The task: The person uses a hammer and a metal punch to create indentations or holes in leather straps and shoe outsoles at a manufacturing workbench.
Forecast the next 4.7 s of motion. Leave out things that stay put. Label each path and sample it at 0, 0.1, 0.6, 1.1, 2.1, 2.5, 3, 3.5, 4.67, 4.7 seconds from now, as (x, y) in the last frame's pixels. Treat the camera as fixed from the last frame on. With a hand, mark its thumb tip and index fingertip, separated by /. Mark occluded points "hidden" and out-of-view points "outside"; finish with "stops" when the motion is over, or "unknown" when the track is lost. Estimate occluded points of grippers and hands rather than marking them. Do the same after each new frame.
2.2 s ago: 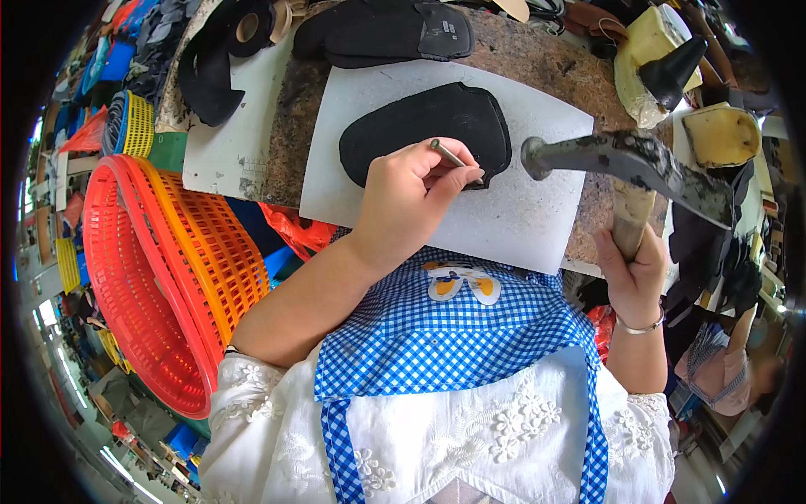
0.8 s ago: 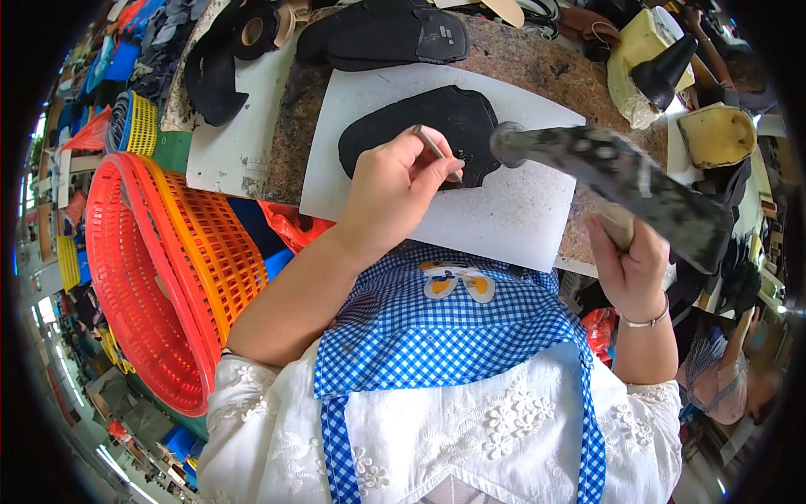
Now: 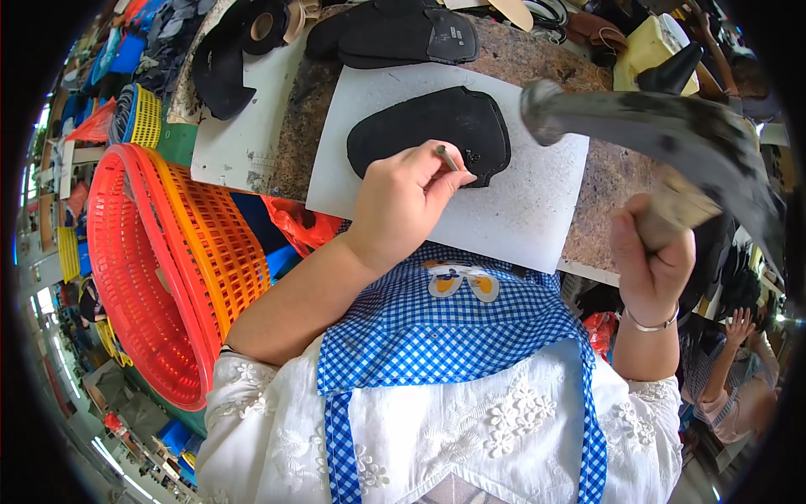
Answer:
hammer with wooden handle: (683, 176) (695, 189) (635, 191) (593, 209) (567, 177) (553, 186) (543, 158) (667, 100) (541, 181) (522, 187)
metal punch: (451, 163) (465, 168) (469, 174) (449, 168) (410, 158) (404, 157) (397, 155) (396, 165) hidden hidden
left hand: (458, 172)/(458, 166) (470, 179)/(463, 171) (460, 179)/(457, 172) (454, 180)/(450, 174) (433, 175)/(427, 167) (433, 183)/(425, 174) (419, 174)/(411, 166) (411, 178)/(412, 170) (408, 180)/(399, 173) (406, 179)/(398, 171)
right hand: (615, 216)/(620, 214) (607, 226)/(610, 219) (590, 219)/(592, 198) (570, 215)/(570, 202) (560, 210)/(561, 193) (554, 211)/(561, 201) (548, 204)/(554, 197) (571, 188)/(586, 187) (538, 201)/(544, 185) (534, 200)/(541, 190)

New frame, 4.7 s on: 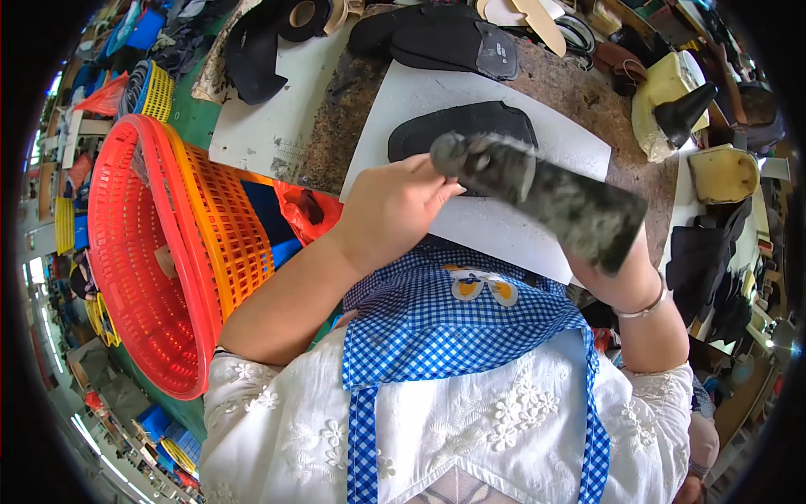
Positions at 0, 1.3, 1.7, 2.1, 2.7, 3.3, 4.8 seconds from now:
hammer with wooden handle: (557, 202) (604, 122) (569, 117) (553, 116) (529, 115) (622, 110) (691, 177)
metal punch: hidden (410, 166) (402, 161) (387, 158) (385, 151) (366, 132) (470, 162)
left hand: (445, 182)/(438, 174) (419, 183)/(421, 171) (415, 177)/(411, 168) (405, 168)/(401, 160) (401, 165)/(399, 162) (394, 136)/(390, 137) (471, 174)/(474, 168)
right hand: (566, 214)/(574, 205) (563, 196)/(576, 188) (549, 193)/(564, 187) (546, 196)/(559, 186) (533, 187)/(546, 181) (580, 188)/(590, 195) (616, 228)/(623, 229)

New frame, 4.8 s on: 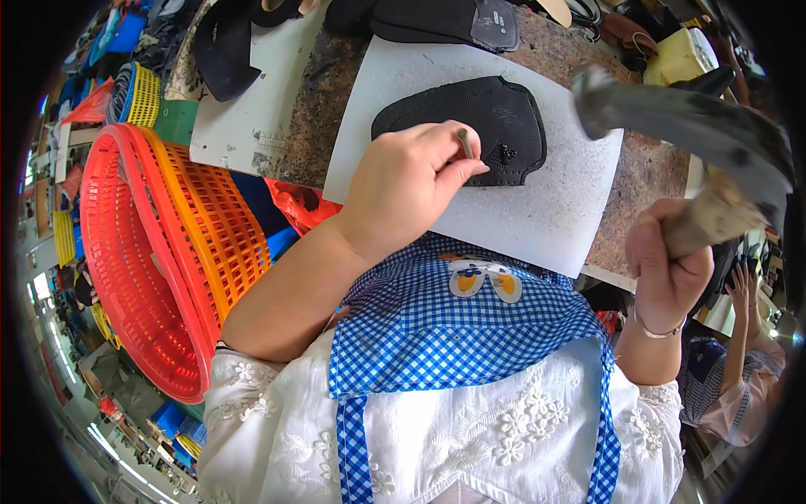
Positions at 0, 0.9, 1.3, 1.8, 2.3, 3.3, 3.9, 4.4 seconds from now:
hammer with wooden handle: (718, 174) (615, 120) (581, 139) (564, 139) (554, 123) (547, 144) (686, 67) (614, 76)
metal punch: (467, 147) (438, 137) hidden hidden hidden hidden (413, 147) (406, 147)
left hand: (469, 160)/(472, 154) (453, 153)/(450, 148) (462, 160)/(457, 151) (448, 158)/(448, 155) (441, 155)/(437, 149) (427, 159)/(422, 153) (422, 160)/(421, 155) (415, 158)/(413, 153)
right hand: (635, 225)/(642, 226) (590, 201)/(604, 200) (593, 201)/(607, 201) (587, 193)/(605, 197) (573, 198)/(588, 195) (566, 191)/(583, 187) (584, 176)/(602, 168) (574, 173)/(594, 167)

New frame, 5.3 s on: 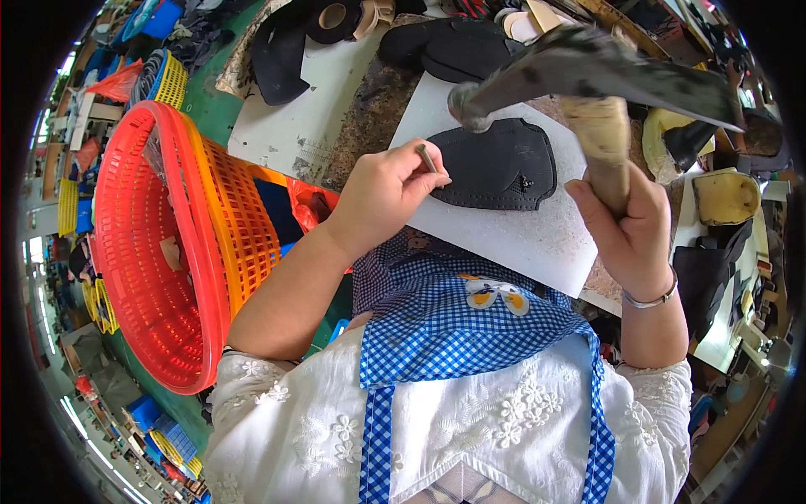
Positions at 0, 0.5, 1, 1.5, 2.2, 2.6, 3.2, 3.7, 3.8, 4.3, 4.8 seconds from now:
hammer with wooden handle: (596, 106) (580, 100) (557, 117) (670, 64) (647, 65) (673, 61) (616, 172) (584, 272) (589, 270) (575, 223) (613, 144)
metal punch: (429, 163) (414, 160) (407, 155) (424, 168) (417, 163) (420, 153) (401, 158) (398, 176) (398, 175) (420, 172) (394, 127)
left hand: (439, 178)/(436, 171) (428, 170)/(426, 166) (420, 164)/(419, 159) (428, 179)/(433, 167) (424, 171)/(422, 163) (428, 169)/(422, 163) (412, 168)/(413, 159) (412, 184)/(409, 168) (412, 183)/(410, 168) (427, 181)/(423, 167) (418, 135)/(404, 134)
right hand: (567, 192)/(583, 188) (562, 187)/(580, 185) (555, 196)/(573, 197) (577, 173)/(591, 171) (570, 178)/(582, 173) (580, 177)/(592, 173) (577, 234)/(582, 237) (573, 279)/(583, 269) (575, 278)/(583, 269) (576, 253)/(577, 242) (580, 204)/(589, 209)

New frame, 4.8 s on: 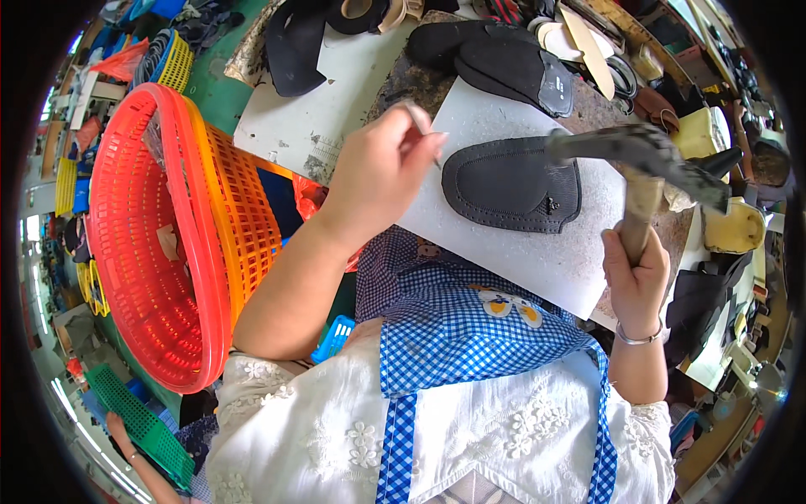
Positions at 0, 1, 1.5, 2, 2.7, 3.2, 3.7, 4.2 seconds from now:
hammer with wooden handle: (644, 176) (662, 257) (622, 304) (622, 300) (685, 264) (673, 263) (681, 264) (690, 278)
metal punch: (424, 135) (475, 196) (556, 215) (558, 216) (558, 219) (551, 214) (559, 224) (556, 214)
left hand: (450, 147)/(435, 144) (497, 210)/(495, 203) (565, 230)/(569, 219) (567, 228)/(568, 218) (563, 231)/(563, 226) (557, 227)/(560, 221) (563, 236)/(566, 230) (564, 229)/(560, 225)
right hand: (605, 233)/(612, 238) (632, 294)/(634, 297) (607, 320)/(613, 311) (608, 320)/(613, 308) (646, 293)/(651, 290) (641, 292)/(649, 277) (638, 298)/(645, 294) (653, 301)/(650, 309)

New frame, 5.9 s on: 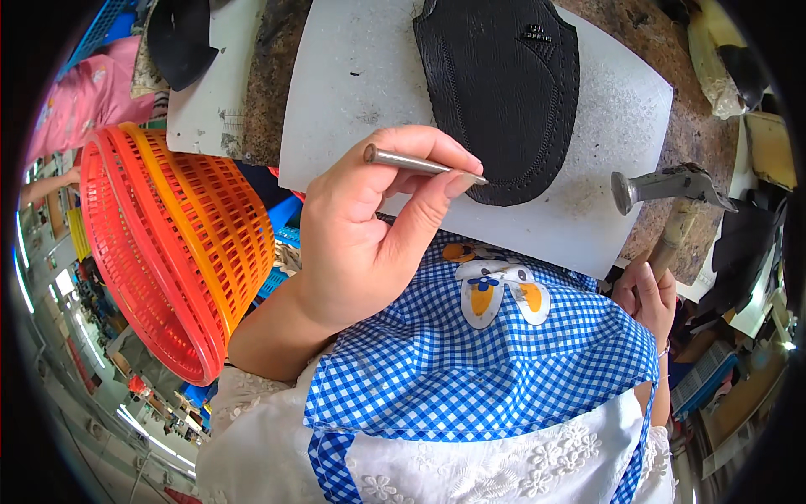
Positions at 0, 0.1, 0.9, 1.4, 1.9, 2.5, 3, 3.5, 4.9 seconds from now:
hammer with wooden handle: (683, 208) (682, 206) (672, 203) (672, 197) (672, 197) (710, 209) (719, 200) (707, 221) hidden
metal punch: (424, 165) (412, 162) (464, 282) (449, 182) (468, 191) (469, 149) (461, 167) (497, 169) (528, 161)
left hand: (454, 175)/(459, 158) (441, 172)/(447, 149) (478, 301)/(483, 285) (467, 195)/(477, 171) (477, 190)/(485, 175) (495, 178)/(491, 167) (474, 184)/(488, 172) (508, 193)/(505, 176) (533, 183)/(541, 169)
right hand: (643, 260)/(634, 277) (643, 258)/(632, 276) (635, 248)/(621, 273) (635, 245)/(621, 268) (633, 245)/(621, 264) (672, 256)/(678, 253) (647, 263)/(649, 269) (664, 258)/(676, 256) (721, 295)/(709, 294)

